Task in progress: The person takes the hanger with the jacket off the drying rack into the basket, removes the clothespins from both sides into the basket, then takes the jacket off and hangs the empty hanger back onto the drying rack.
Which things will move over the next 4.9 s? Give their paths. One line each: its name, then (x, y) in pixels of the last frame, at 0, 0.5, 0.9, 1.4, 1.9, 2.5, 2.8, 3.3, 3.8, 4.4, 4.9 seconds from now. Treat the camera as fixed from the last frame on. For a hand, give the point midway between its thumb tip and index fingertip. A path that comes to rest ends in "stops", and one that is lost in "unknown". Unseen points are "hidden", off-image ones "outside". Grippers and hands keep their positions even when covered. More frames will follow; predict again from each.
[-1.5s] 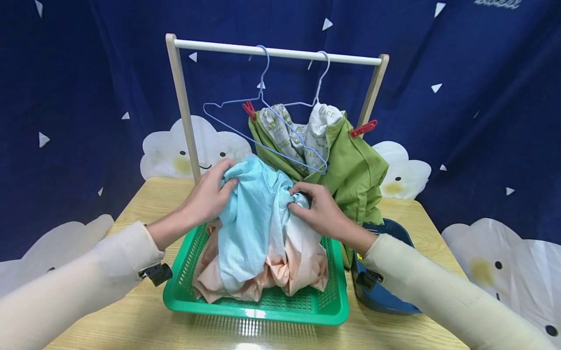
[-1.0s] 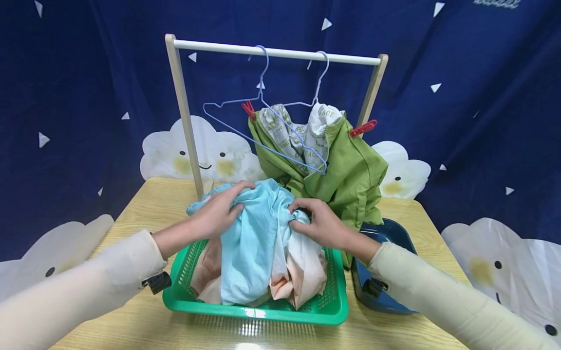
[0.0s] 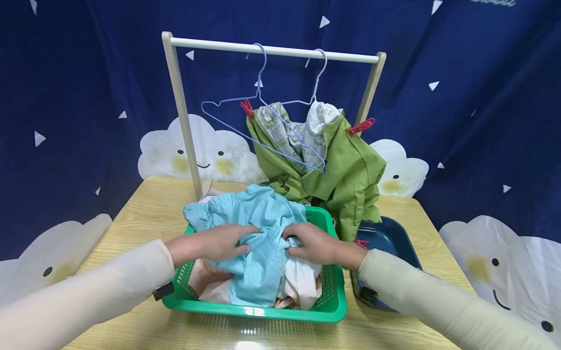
light blue and pink jacket: (260, 243) (261, 247) (260, 247) (260, 247) (256, 249) (256, 249) (255, 248) (253, 249) (253, 249) (253, 244) (255, 256)
left hand: (259, 239) (259, 252) (258, 255) (257, 251) (254, 234) (235, 188) (229, 197) (220, 201) (213, 201) (222, 182) (247, 214)
right hand: (286, 247) (288, 263) (289, 268) (284, 254) (288, 237) (295, 202) (295, 207) (292, 206) (295, 195) (299, 187) (285, 215)

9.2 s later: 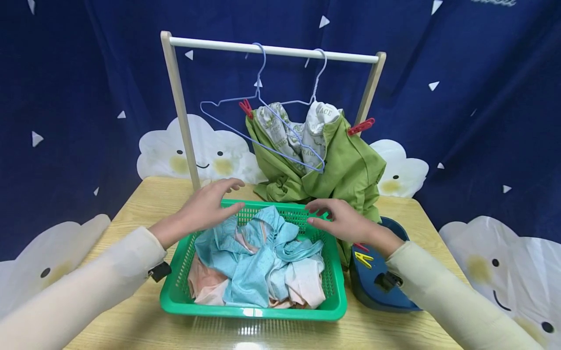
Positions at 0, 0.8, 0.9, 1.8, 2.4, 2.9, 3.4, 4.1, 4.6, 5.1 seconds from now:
red clothespin: (246, 108) (246, 108) (246, 108) (246, 108) (246, 108) (246, 108) (250, 107) (250, 107) (248, 106) (254, 95)
left hand: (246, 195) (217, 167) (213, 163) (184, 130) (193, 138) (191, 140) (191, 146) (191, 147) (186, 164) (183, 160)
right hand: (309, 213) (330, 196) (333, 194) (366, 161) (380, 146) (360, 156) (359, 157) (356, 162) (358, 160) (366, 158)

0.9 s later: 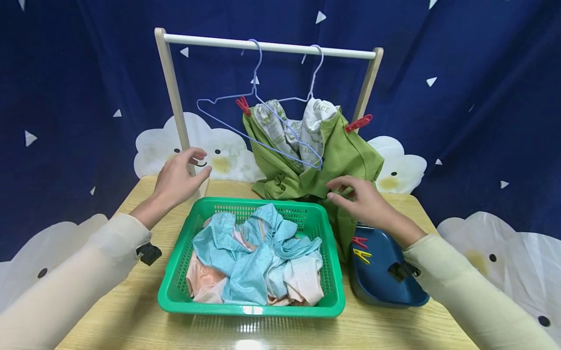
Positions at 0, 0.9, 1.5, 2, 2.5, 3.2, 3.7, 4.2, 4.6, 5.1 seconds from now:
green jacket with patterned lining: (321, 165) (321, 165) (321, 165) (321, 166) (324, 161) (322, 162) (318, 163) (321, 157) (324, 164) (324, 178)
pale lavender wire hanger: (309, 96) (309, 96) (309, 96) (310, 96) (311, 96) (311, 97) (309, 97) (319, 93) (327, 108) (328, 132)
red clothespin: (359, 123) (359, 123) (359, 123) (359, 123) (359, 124) (358, 124) (359, 123) (369, 124) (378, 142) (380, 163)
red clothespin: (243, 105) (243, 105) (243, 105) (243, 105) (247, 104) (247, 105) (244, 104) (250, 92) (257, 98) (259, 117)
left hand: (210, 161) (180, 128) (189, 136) (187, 138) (188, 144) (188, 146) (183, 162) (180, 158) stops
right hand: (330, 191) (363, 158) (377, 143) (357, 152) (357, 154) (353, 158) (355, 157) (364, 155) (367, 166) (367, 176)

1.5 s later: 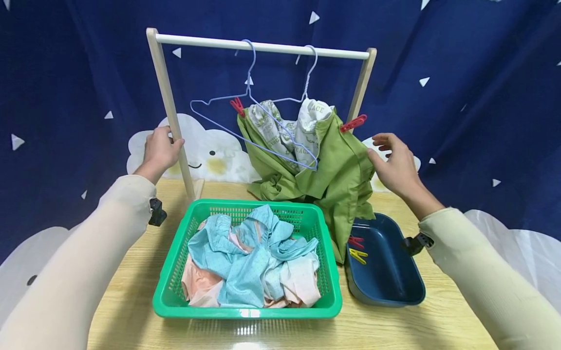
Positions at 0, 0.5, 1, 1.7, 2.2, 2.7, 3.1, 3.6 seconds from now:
green jacket with patterned lining: (316, 166) (316, 166) (320, 162) (318, 162) (314, 163) (316, 157) (320, 165) (320, 179)
pale lavender wire hanger: (304, 97) (305, 97) (306, 96) (305, 97) (303, 97) (314, 93) (322, 108) (323, 132)
red clothespin: (353, 123) (353, 123) (354, 124) (353, 124) (354, 123) (364, 125) (372, 142) (375, 163)
red clothespin: (238, 106) (238, 106) (242, 105) (242, 105) (239, 105) (245, 92) (251, 98) (254, 117)
left hand: (183, 138) (181, 140) (181, 146) (182, 147) (177, 164) (174, 160) stops
right hand: (372, 143) (352, 153) (352, 154) (348, 159) (350, 157) (359, 155) (362, 166) (362, 176)

